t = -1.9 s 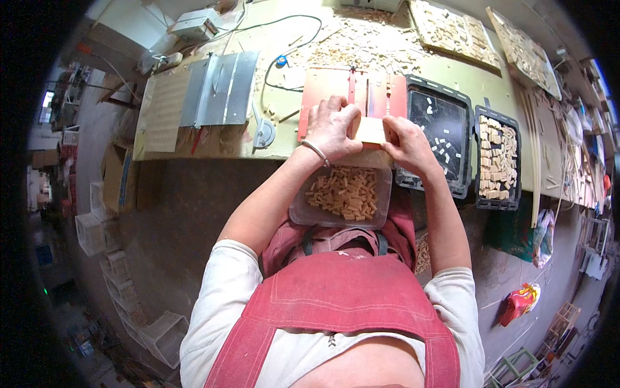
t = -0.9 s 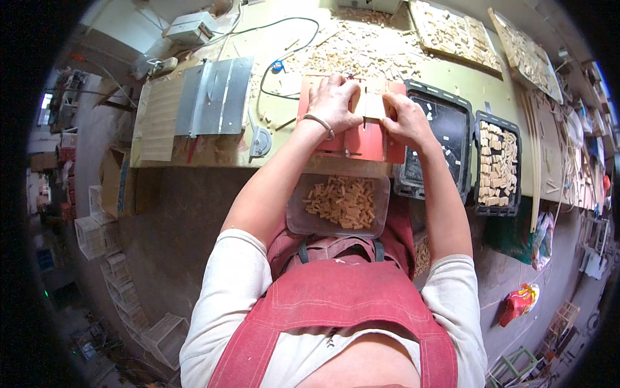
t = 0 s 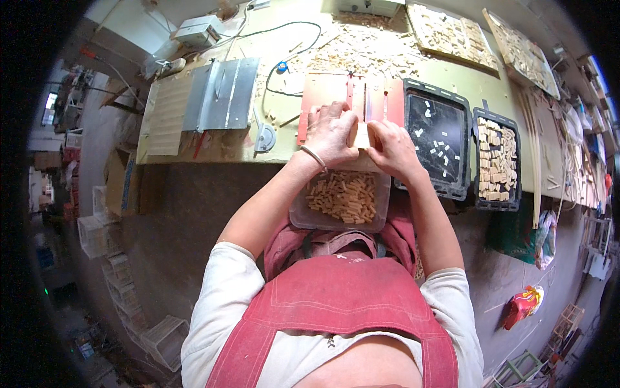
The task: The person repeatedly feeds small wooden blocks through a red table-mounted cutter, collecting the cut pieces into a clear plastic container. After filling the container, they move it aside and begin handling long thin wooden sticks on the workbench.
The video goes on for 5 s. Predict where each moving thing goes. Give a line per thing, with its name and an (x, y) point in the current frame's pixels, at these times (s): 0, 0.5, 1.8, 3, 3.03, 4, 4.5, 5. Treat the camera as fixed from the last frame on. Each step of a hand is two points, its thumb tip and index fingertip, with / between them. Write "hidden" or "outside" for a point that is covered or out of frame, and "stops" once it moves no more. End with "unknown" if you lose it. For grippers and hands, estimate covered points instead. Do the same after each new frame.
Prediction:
clear plastic container: (340, 200) (340, 200) (340, 200) (340, 199) (340, 199) (336, 199) (335, 204) (433, 256)
stack of small wooden blocks: (361, 136) (365, 126) (375, 127) (424, 137) (436, 140) (491, 193) hidden hidden
left hand: (354, 149)/(354, 121) (356, 140)/(355, 109) (321, 170)/(308, 160) (279, 153)/(265, 135) (276, 154)/(263, 137) (291, 203)/(287, 192) (281, 201)/(283, 197) (388, 222)/(396, 208)
right hand: (367, 147)/(369, 126) (373, 137)/(374, 118) (376, 139)/(385, 126) (418, 145)/(430, 136) (430, 148)/(442, 140) (482, 192)/(491, 188) (377, 223)/(381, 216) (460, 297)/(455, 298)

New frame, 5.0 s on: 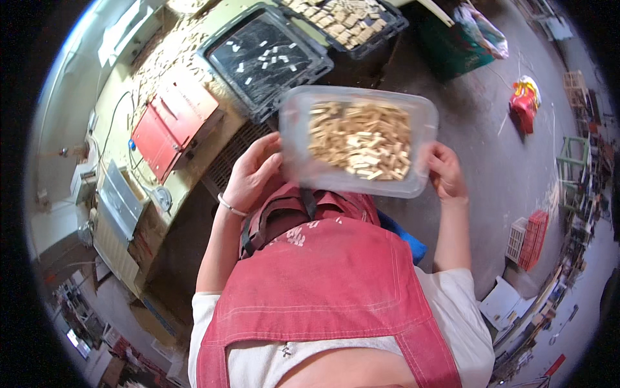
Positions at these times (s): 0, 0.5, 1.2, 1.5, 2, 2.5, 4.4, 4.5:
clear plastic container: (358, 141) (436, 175) (444, 177) (448, 177) (447, 177) (414, 134) (239, 178) (241, 177)
left hand: (274, 159)/(273, 140) (228, 171)/(223, 156) (225, 179)/(220, 166) (228, 182)/(222, 169) (233, 185)/(227, 171) (247, 186)/(238, 173) (231, 205)/(229, 206) (231, 205)/(230, 206)
right hand: (423, 153)/(421, 158) (439, 171)/(441, 178) (433, 175)/(437, 179) (431, 174)/(435, 178) (431, 172)/(435, 176) (443, 153)/(441, 159) (289, 83)/(288, 91) (286, 83)/(287, 91)

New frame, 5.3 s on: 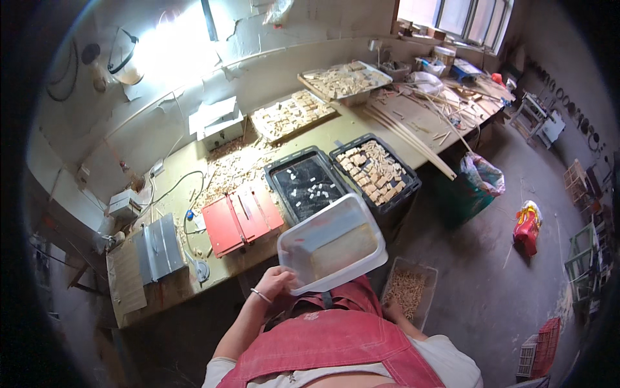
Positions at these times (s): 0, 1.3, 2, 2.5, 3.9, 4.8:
clear plastic container: (331, 244) (314, 172) stops
pair of thin wooden sticks: hidden (449, 136) (449, 136) (449, 136) (449, 136) (464, 132)
left hand: (294, 273)/(299, 273) (285, 204)/(284, 213) (360, 228)/(360, 228) (415, 196)/(414, 195) (429, 141)/(426, 142) (460, 131)/(459, 134)
right hand: (384, 307)/(386, 308) (396, 329)/(394, 332) (399, 330)/(396, 332) (428, 330)/(425, 333) (460, 155)/(456, 145) (466, 134)/(465, 135)

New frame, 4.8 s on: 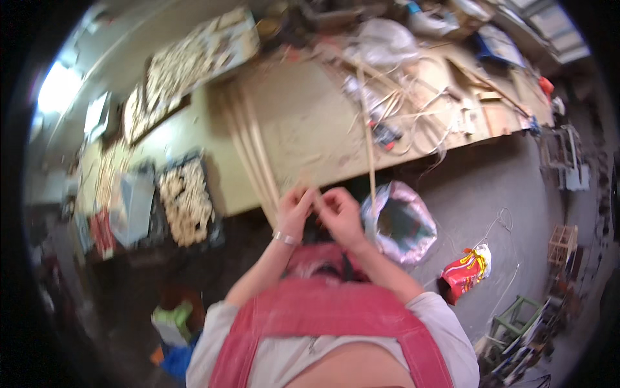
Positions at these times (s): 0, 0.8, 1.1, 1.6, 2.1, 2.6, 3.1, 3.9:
pair of thin wooden sticks: (315, 197) (319, 211) (322, 221) (327, 214) (318, 214) (345, 177) (328, 123) (328, 127)
bunch of short wooden sticks: hidden (305, 198) (310, 200) (304, 207) (313, 209) (263, 144) (272, 114) hidden
left hand: (310, 190)/(313, 191) (312, 201)/(318, 200) (313, 204)/(322, 202) (304, 203)/(312, 200) (307, 211)/(310, 199) (265, 144)/(266, 141) (269, 118)/(268, 113) (315, 67)/(310, 62)
right hand: (319, 200)/(322, 198) (322, 216)/(320, 213) (323, 219)/(321, 216) (328, 215)/(325, 212) (318, 215)/(318, 211) (339, 181)/(338, 180) (330, 131)/(331, 123) (330, 135)/(330, 124)

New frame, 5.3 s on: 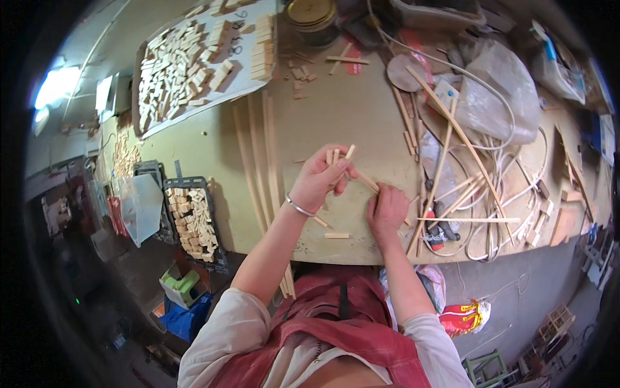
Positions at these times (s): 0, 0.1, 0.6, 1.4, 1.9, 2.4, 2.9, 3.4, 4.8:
pair of thin wooden sticks: (375, 187) (378, 187) (391, 193) (373, 233) (368, 234) (377, 239) (358, 229) (374, 242) (369, 283)
bunch of short wooden sticks: (334, 160) (339, 163) (336, 215) (319, 220) (324, 224) (301, 223) (321, 233) (336, 246) (305, 279)
short wooden stick: (336, 236) (336, 236) (336, 236) (336, 236) (336, 236) (336, 236) (336, 236) (348, 247) (347, 267)
left hand: (348, 159)/(354, 151) (347, 164)/(352, 156) (343, 223)/(350, 209) (330, 219)/(327, 192) (332, 225)/(337, 205) (309, 220)/(308, 221) (329, 234)/(327, 231) (347, 254)/(347, 247) (314, 285)/(327, 275)
right hand: (376, 196)/(380, 183) (377, 196)/(381, 183) (373, 197)/(373, 193) (356, 227)/(364, 225) (345, 231)/(350, 232) (366, 246)/(369, 249) (358, 234)/(362, 228) (351, 248)/(354, 242) (351, 281)/(349, 277)

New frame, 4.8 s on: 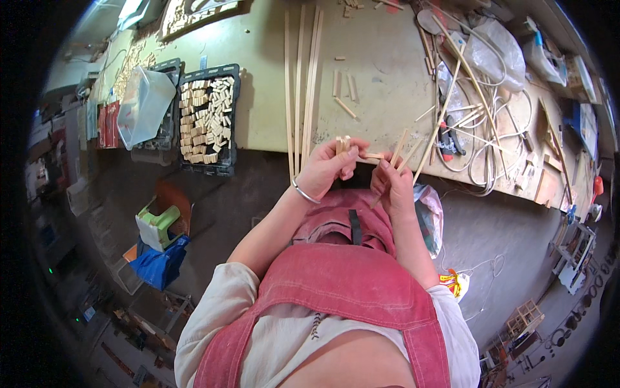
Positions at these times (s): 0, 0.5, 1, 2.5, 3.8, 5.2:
pair of thin wooden sticks: (399, 162) (386, 167) (376, 193) (325, 189) (339, 148) (378, 108)
bunch of short wooden sticks: (342, 146) (351, 156) (353, 185) (312, 169) (325, 131) (372, 100)
short wooden stick: (372, 156) (365, 147) (358, 138) (358, 138) (358, 138) hidden
thin wooden stick: hidden hidden hidden hidden (441, 111) (402, 98)
left hand: (353, 149)/(364, 145) (369, 161)/(372, 148) (373, 199)/(374, 190) (322, 157)/(327, 161) (336, 118)/(339, 123) (392, 100)/(386, 98)
right hand: (383, 159)/(379, 158) (369, 173)/(365, 175) (350, 200)/(343, 200) (393, 174)/(397, 167) (438, 117)/(447, 118) (399, 110)/(404, 107)

